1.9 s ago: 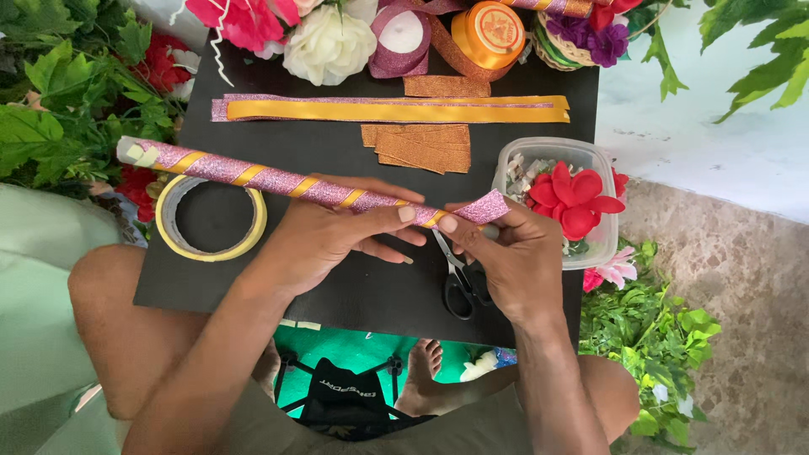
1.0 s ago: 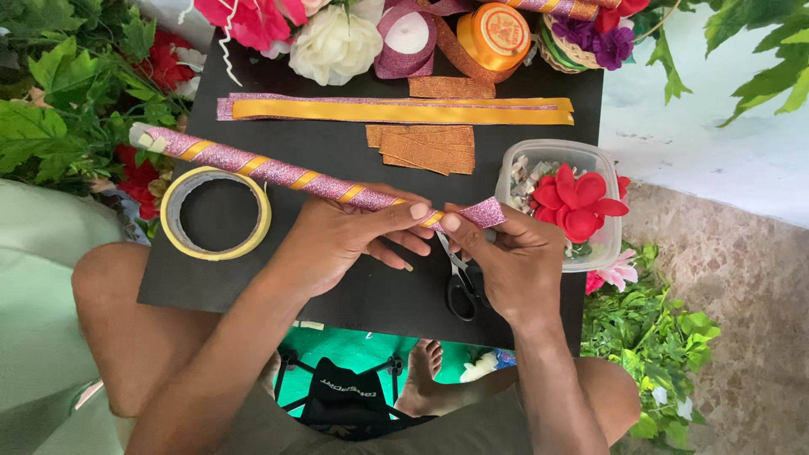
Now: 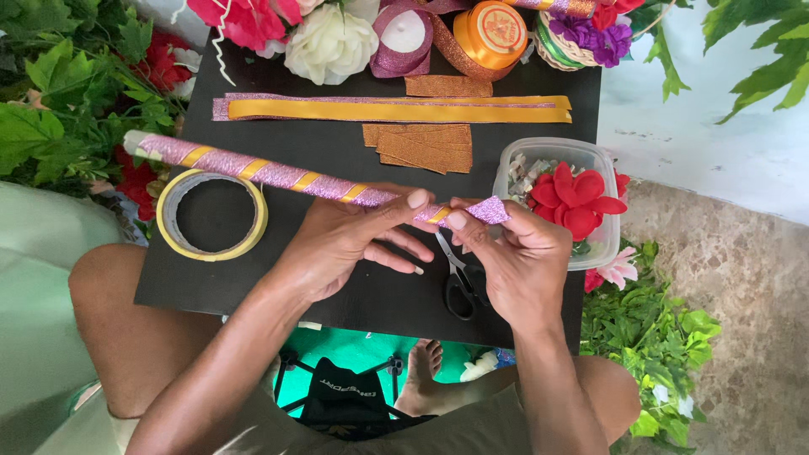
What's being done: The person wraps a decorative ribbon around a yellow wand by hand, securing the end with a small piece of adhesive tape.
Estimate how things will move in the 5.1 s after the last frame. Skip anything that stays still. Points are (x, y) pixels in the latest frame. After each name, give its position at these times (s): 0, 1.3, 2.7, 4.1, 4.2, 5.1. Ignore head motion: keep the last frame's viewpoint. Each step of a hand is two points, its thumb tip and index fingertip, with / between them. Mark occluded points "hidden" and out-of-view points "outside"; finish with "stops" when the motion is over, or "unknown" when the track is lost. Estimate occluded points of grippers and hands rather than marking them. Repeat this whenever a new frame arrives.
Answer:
wand wrapped in pink glitter and yellow ribbon: (307, 182) (299, 186) (281, 198) (275, 204) (276, 203) (266, 200)
left hand: (432, 205)/(438, 204) (422, 205)/(420, 211) (438, 243)/(438, 209) (440, 233)/(440, 220) (437, 232)/(438, 223) (431, 240)/(434, 213)

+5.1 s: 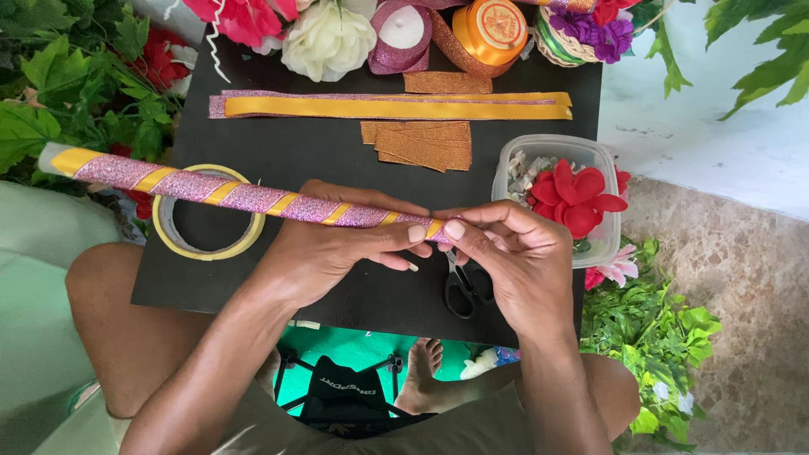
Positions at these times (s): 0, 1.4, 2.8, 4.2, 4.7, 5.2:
wand wrapped in pink glitter and yellow ribbon: (263, 200) (301, 177) (265, 259) (195, 273) (214, 257) (238, 255)
left hand: (430, 240)/(433, 212) (430, 300)/(426, 293) (398, 277)/(392, 300) (351, 251)/(263, 291) (364, 244)/(308, 286) (390, 242)/(307, 278)
right hand: (449, 229)/(453, 220) (460, 237)/(466, 214) (405, 296)/(419, 270) (358, 351)/(358, 349) (315, 326)/(318, 332) (317, 339)/(317, 364)

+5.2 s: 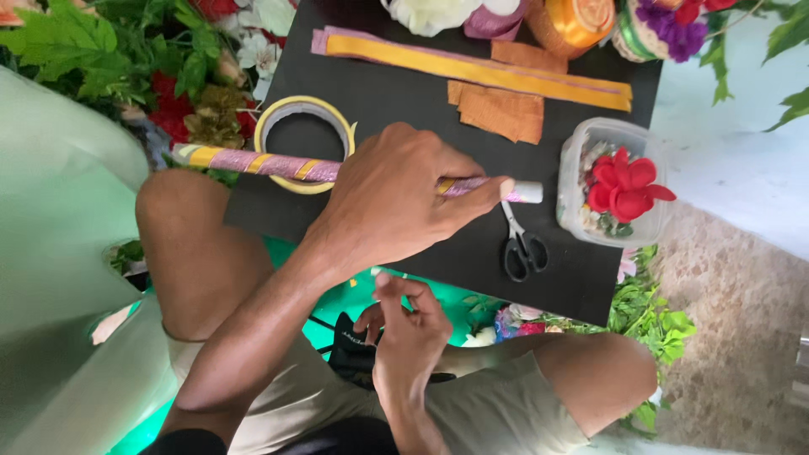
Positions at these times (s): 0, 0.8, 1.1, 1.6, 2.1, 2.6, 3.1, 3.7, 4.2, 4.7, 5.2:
wand wrapped in pink glitter and yellow ribbon: (356, 173) (364, 158) (363, 159) (364, 159) (364, 160) (361, 162) (361, 155) (379, 168) (395, 196) (448, 196) (425, 175)
small piece of pale adhesive tape: (377, 272) (524, 170) (521, 171) (520, 172) (524, 171) (519, 169) (533, 162) (540, 178) (542, 185) (554, 104) (499, 29)
left hand: (503, 178)/(424, 202) (504, 164)/(444, 197) (504, 163)/(436, 191) (505, 163)/(435, 190) (505, 162)/(433, 183) (502, 162)/(435, 190) (512, 163)/(485, 169) (517, 176)/(468, 204) (528, 187)/(503, 203) (518, 132)/(520, 167) (473, 69)/(491, 101)
right hand: (382, 274)/(380, 298) (521, 179)/(524, 180) (515, 184)/(525, 180) (515, 187)/(525, 182) (517, 188)/(531, 180) (511, 182)/(528, 181) (518, 177)/(524, 159) (523, 199)/(531, 177) (546, 187)/(540, 179) (577, 127)/(556, 120) (496, 114)/(498, 97)

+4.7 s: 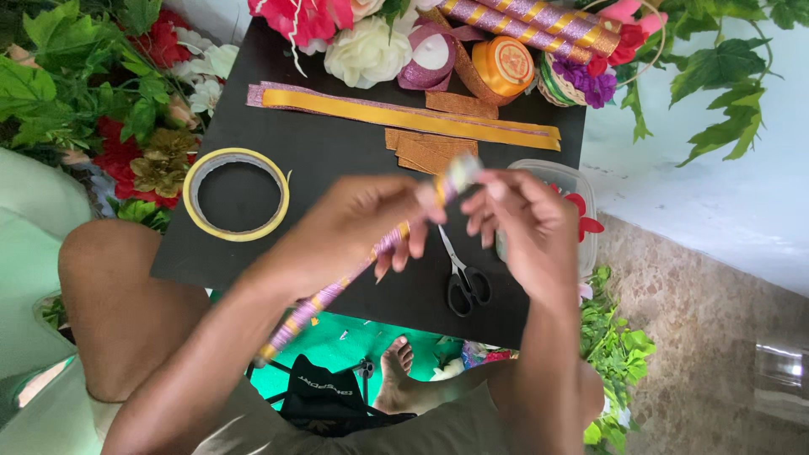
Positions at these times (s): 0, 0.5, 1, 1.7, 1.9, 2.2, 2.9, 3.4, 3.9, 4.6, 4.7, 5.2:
wand wrapped in pink glitter and yellow ribbon: (373, 257) (351, 236) (355, 248) (353, 254) (361, 254) (348, 266) (327, 264) (322, 265) (317, 259) (306, 257) stops
short orange glitter ribbon piece: (427, 155) (427, 155) (434, 153) (446, 186) (452, 193) (463, 215) (470, 240) (467, 241) (465, 242) (456, 238) stops
small piece of pale adhesive tape: (459, 174) (407, 111) (420, 128) hidden hidden hidden hidden hidden hidden hidden hidden hidden
left hand: (432, 198)/(440, 227) (389, 142)/(411, 168) (405, 149)/(427, 180) (423, 178)/(440, 211) (415, 173)/(427, 226) (435, 201)/(447, 228) (454, 231)/(471, 210) (449, 230)/(456, 235) (455, 231)/(447, 256) (443, 228)/(434, 254) (439, 229)/(408, 264) (436, 236)/(403, 270)
right hand: (493, 188)/(477, 180) (433, 170)/(433, 155) (452, 157)/(448, 143) (465, 211)/(468, 196) (468, 216)/(475, 202) (451, 231)/(468, 205) (468, 228)/(472, 231) (469, 226)/(473, 231) (466, 225)/(469, 235) (462, 228)/(466, 229) (460, 232)/(467, 194) (455, 239)/(455, 211)

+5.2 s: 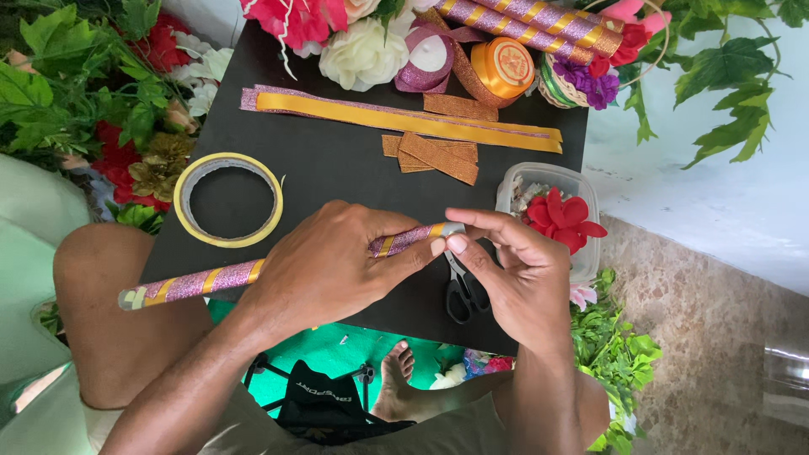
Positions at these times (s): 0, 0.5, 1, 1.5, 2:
wand wrapped in pink glitter and yellow ribbon: (293, 264) (291, 259) (277, 243) (257, 248) (259, 249)
short orange glitter ribbon piece: (445, 245) (444, 249) (434, 226) (415, 234) (416, 240)
left hand: (432, 241)/(398, 276) (439, 245)/(417, 269) (420, 223)/(387, 257) (409, 226)/(344, 263) (406, 230)/(344, 263)
right hand: (452, 244)/(453, 216) (450, 248)/(449, 220) (471, 238)/(488, 219) (312, 318)/(307, 319) (310, 315)/(304, 326)

